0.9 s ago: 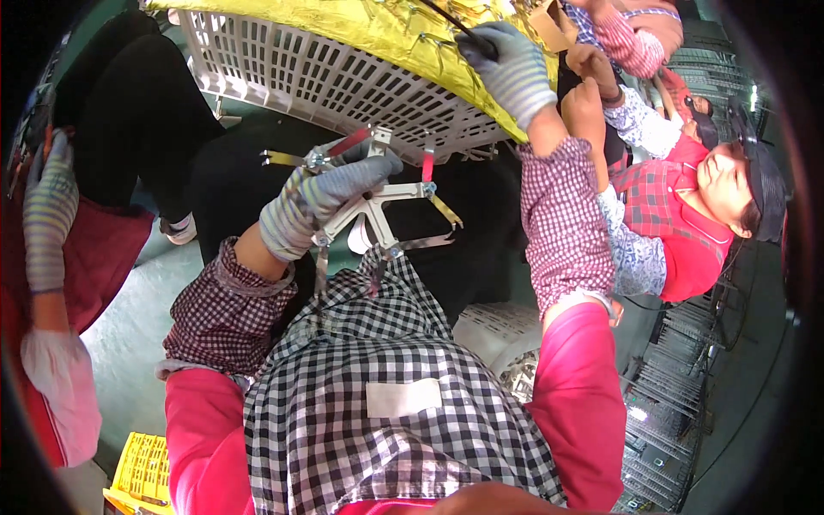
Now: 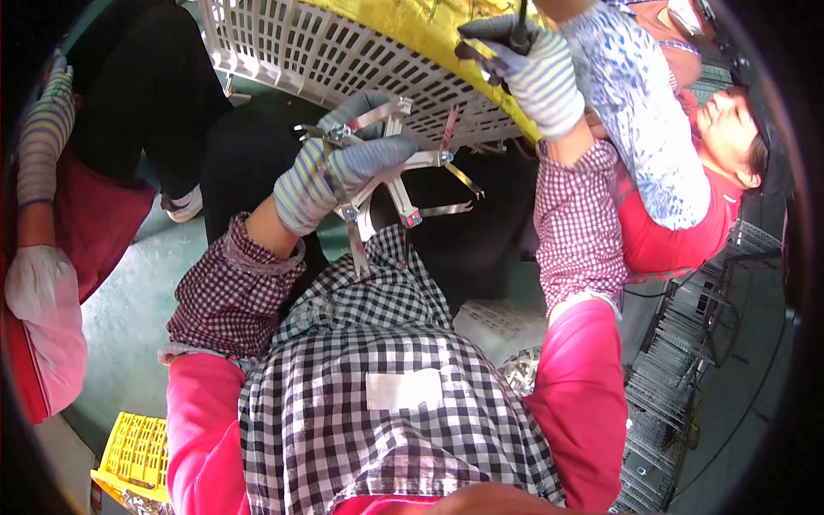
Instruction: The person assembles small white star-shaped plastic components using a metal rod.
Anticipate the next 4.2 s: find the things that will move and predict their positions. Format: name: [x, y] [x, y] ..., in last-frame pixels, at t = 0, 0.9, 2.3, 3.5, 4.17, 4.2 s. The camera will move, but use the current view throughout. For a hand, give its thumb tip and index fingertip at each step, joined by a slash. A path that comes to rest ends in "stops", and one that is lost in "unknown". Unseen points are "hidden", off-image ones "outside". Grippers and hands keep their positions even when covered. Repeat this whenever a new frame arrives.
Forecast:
white star-shaped plastic component with metal clips: [384, 170] [383, 196] [385, 230] [359, 237] stops
long metal rod tool with handle: [521, 21] [478, 105] [455, 140] [503, 231] stops
left hand: [411, 149]/[411, 123] [410, 179]/[416, 143] [414, 207]/[428, 178] [377, 197]/[385, 177] [380, 202]/[387, 184] [380, 202]/[387, 184]
right hand: [475, 44]/[465, 33] [434, 158]/[425, 144] [426, 194]/[424, 161] [557, 278]/[563, 248] [563, 268]/[562, 240] [564, 268]/[563, 240]

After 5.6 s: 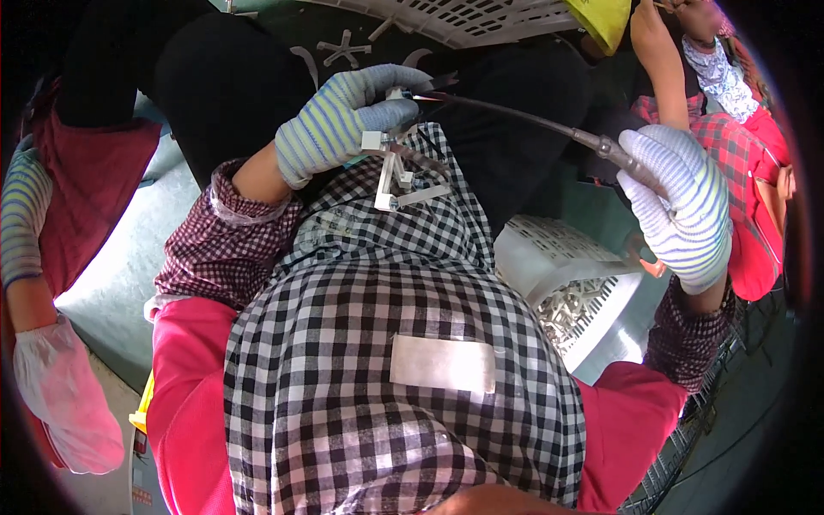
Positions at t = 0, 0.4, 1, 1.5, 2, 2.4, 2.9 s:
white star-shaped plastic component with metal clips: [393, 149] [393, 155] [375, 151] [361, 163] [362, 169] [361, 166] [370, 173]
long metal rod tool with handle: [560, 129] [551, 137] [535, 126] [505, 162] [498, 169] [508, 156] [495, 173]
left hand: [411, 107]/[426, 90] [413, 116]/[426, 98] [392, 128]/[392, 102] [366, 138]/[377, 120] [367, 139]/[371, 120] [374, 131]/[372, 117] [381, 152]/[383, 131]
right hand: [639, 173]/[638, 138] [604, 180]/[600, 152] [626, 175]/[606, 135] [617, 239]/[598, 188] [593, 226]/[589, 192] [576, 213]/[567, 159] [579, 241]/[553, 184]

